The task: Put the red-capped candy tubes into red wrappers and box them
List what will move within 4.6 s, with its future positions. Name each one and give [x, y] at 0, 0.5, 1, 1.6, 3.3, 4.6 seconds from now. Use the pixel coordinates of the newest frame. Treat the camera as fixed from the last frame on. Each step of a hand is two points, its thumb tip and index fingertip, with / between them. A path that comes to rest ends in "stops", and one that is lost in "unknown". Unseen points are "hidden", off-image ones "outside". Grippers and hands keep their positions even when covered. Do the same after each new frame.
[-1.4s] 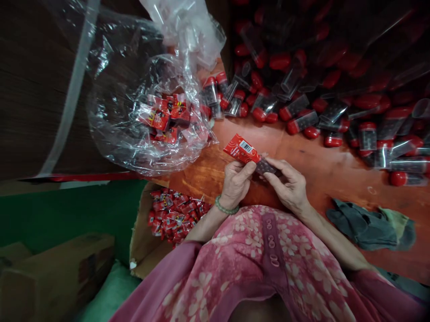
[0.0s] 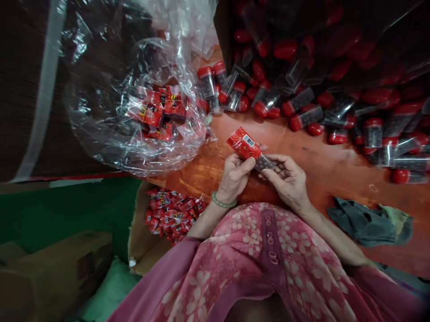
red-capped clear candy tube: [262, 162] [258, 158] [254, 155] [220, 180] hidden hidden
red printed wrapper: [244, 145] [245, 149] [250, 153] [218, 180] hidden hidden
left hand: [257, 158]/[261, 151] [257, 157]/[265, 151] [262, 158]/[271, 156] [227, 192]/[238, 186] unknown
right hand: [262, 171]/[264, 160] [262, 165]/[264, 158] [256, 167]/[272, 161] [250, 187]/[256, 179] [257, 184]/[255, 162] [299, 122]/[290, 114]

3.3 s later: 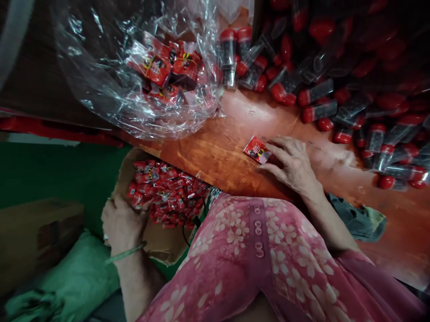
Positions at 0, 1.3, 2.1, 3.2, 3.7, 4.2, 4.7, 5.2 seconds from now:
red-capped clear candy tube: hidden [313, 112] [292, 160] [277, 172] [284, 166] [277, 153] [269, 146] [266, 149]
red printed wrapper: [257, 149] [261, 148] [262, 160] [262, 173] [265, 167] [256, 143] [250, 134] [248, 130]
right hand: [259, 169]/[260, 146] [310, 114]/[303, 105] [297, 167]/[284, 156] [279, 174]/[269, 171] [279, 168]/[273, 159] [271, 153]/[270, 145] [268, 148]/[268, 136] [267, 157]/[267, 147]

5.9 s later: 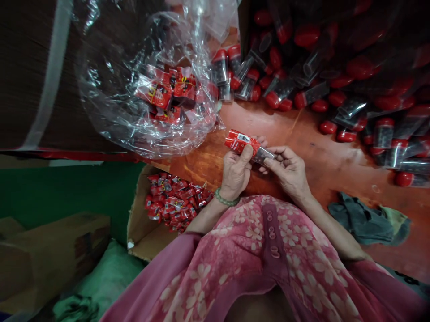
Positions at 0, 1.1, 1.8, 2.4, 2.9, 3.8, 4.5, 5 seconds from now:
red-capped clear candy tube: [257, 151] [217, 173] hidden hidden hidden hidden hidden hidden
red printed wrapper: [242, 143] [215, 172] hidden hidden hidden hidden hidden hidden
red-capped clear candy tube: hidden hidden hidden [337, 129] [329, 123] [307, 150] [311, 166] [306, 168]
red printed wrapper: [262, 154] [262, 154] [260, 154] [262, 153] [262, 152] [271, 154] [276, 167] [272, 168]
left hand: [254, 145]/[259, 141] [230, 182]/[235, 179] [251, 172]/[254, 158] [265, 164]/[264, 161] [265, 155]/[262, 161] [274, 157]/[272, 161] [286, 169]/[279, 169] [284, 172]/[277, 171]
right hand: [263, 161]/[266, 154] [252, 187]/[251, 168] [265, 165]/[259, 160] [339, 130]/[332, 115] [328, 127]/[328, 118] [307, 151]/[309, 142] [311, 171]/[308, 164] [306, 173]/[302, 167]

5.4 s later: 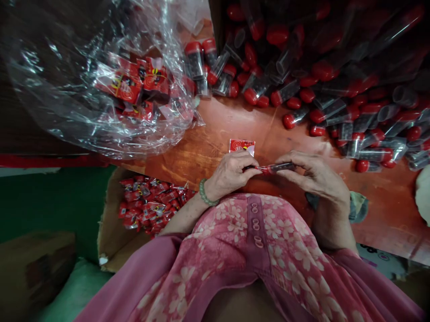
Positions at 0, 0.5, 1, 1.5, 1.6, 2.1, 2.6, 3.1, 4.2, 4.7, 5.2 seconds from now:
red-capped clear candy tube: [277, 167] [269, 166] [268, 165] [266, 165] [263, 167] [256, 174] [264, 161] [254, 157] [237, 148] [144, 194] hidden
red printed wrapper: [255, 168] [251, 168] [251, 168] [248, 169] [247, 168] [243, 174] [246, 165] [238, 147] [230, 147] [143, 194] hidden
left hand: [262, 170]/[258, 172] [262, 171]/[260, 174] [264, 175]/[261, 174] [259, 176]/[258, 168] [257, 175]/[257, 173] [257, 180]/[254, 175] [255, 173]/[249, 149] [242, 154]/[241, 154] [245, 152]/[252, 145] [164, 196]/[161, 201] [161, 208]/[161, 216]
right hand: [279, 172]/[274, 169] [266, 171]/[263, 167] [266, 170]/[262, 167] [264, 170]/[262, 162] [260, 173]/[258, 165] [256, 180]/[251, 176] [267, 164]/[270, 152] [262, 160]/[263, 153] [242, 160]/[251, 156] [197, 75]/[191, 57] [196, 105]/[200, 97]

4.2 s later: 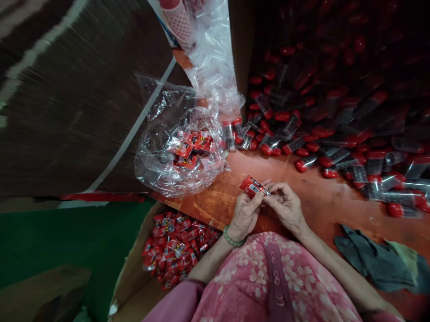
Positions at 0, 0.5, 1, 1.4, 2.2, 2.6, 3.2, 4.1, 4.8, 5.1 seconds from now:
red-capped clear candy tube: [258, 189] [179, 229] hidden hidden hidden hidden hidden hidden hidden hidden
red printed wrapper: [253, 188] [178, 229] hidden hidden hidden hidden hidden hidden hidden hidden
red-capped clear candy tube: hidden hidden hidden hidden hidden hidden [300, 187] [302, 199] [290, 214] [289, 214]
red printed wrapper: [261, 189] [261, 189] [261, 189] [261, 189] [264, 191] [262, 190] [262, 190] [271, 201] [270, 212] [268, 212]
left hand: [265, 193]/[270, 186] [194, 231]/[189, 237] [184, 247]/[182, 255] [181, 240]/[180, 241] [266, 202]/[273, 195] [267, 201]/[268, 199] [264, 194]/[265, 195] [273, 202]/[270, 203] [278, 213]/[277, 215] [281, 217]/[279, 216]
right hand: [263, 199]/[270, 196] [229, 139]/[226, 128] [227, 156]/[229, 150] [242, 146]/[239, 148] [252, 165]/[245, 162] [266, 169]/[257, 164] [295, 195]/[289, 185] [299, 207]/[292, 196] [290, 220]/[281, 211] [285, 220]/[277, 213]

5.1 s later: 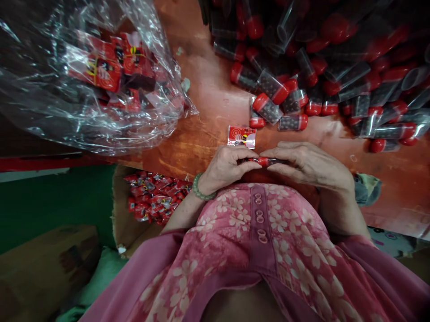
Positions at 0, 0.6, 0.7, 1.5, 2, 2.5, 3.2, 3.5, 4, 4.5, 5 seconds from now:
red-capped clear candy tube: [273, 161] [270, 161] [270, 162] [258, 158] [237, 168] hidden hidden hidden hidden hidden hidden
red printed wrapper: [249, 161] [249, 164] [251, 165] [250, 167] [234, 172] hidden hidden hidden hidden hidden hidden
red-capped clear candy tube: [267, 108] [267, 108] [267, 108] [267, 108] [267, 108] [267, 108] [267, 108] [263, 109] [280, 122] [274, 136] [267, 156]
red printed wrapper: [242, 137] [242, 137] [242, 137] [242, 137] [242, 137] [242, 137] [242, 137] [241, 136] [242, 136] [241, 145] [245, 155]
left hand: [263, 166]/[261, 164] [260, 168]/[259, 167] [262, 169]/[260, 170] [262, 158]/[262, 160] [244, 166]/[246, 167] [171, 197]/[174, 178] [241, 146]/[247, 143] [247, 147]/[249, 141] [249, 148]/[249, 147] [250, 150]/[244, 152] [254, 159]/[250, 160]
right hand: [268, 168]/[259, 162] [274, 164]/[270, 160] [274, 164]/[269, 161] [253, 168]/[250, 147] [244, 172]/[232, 160] [248, 147]/[242, 137] [260, 132]/[255, 125] [263, 120]/[261, 101] [279, 133]/[275, 123] [277, 147]/[269, 134] [271, 163]/[262, 153]

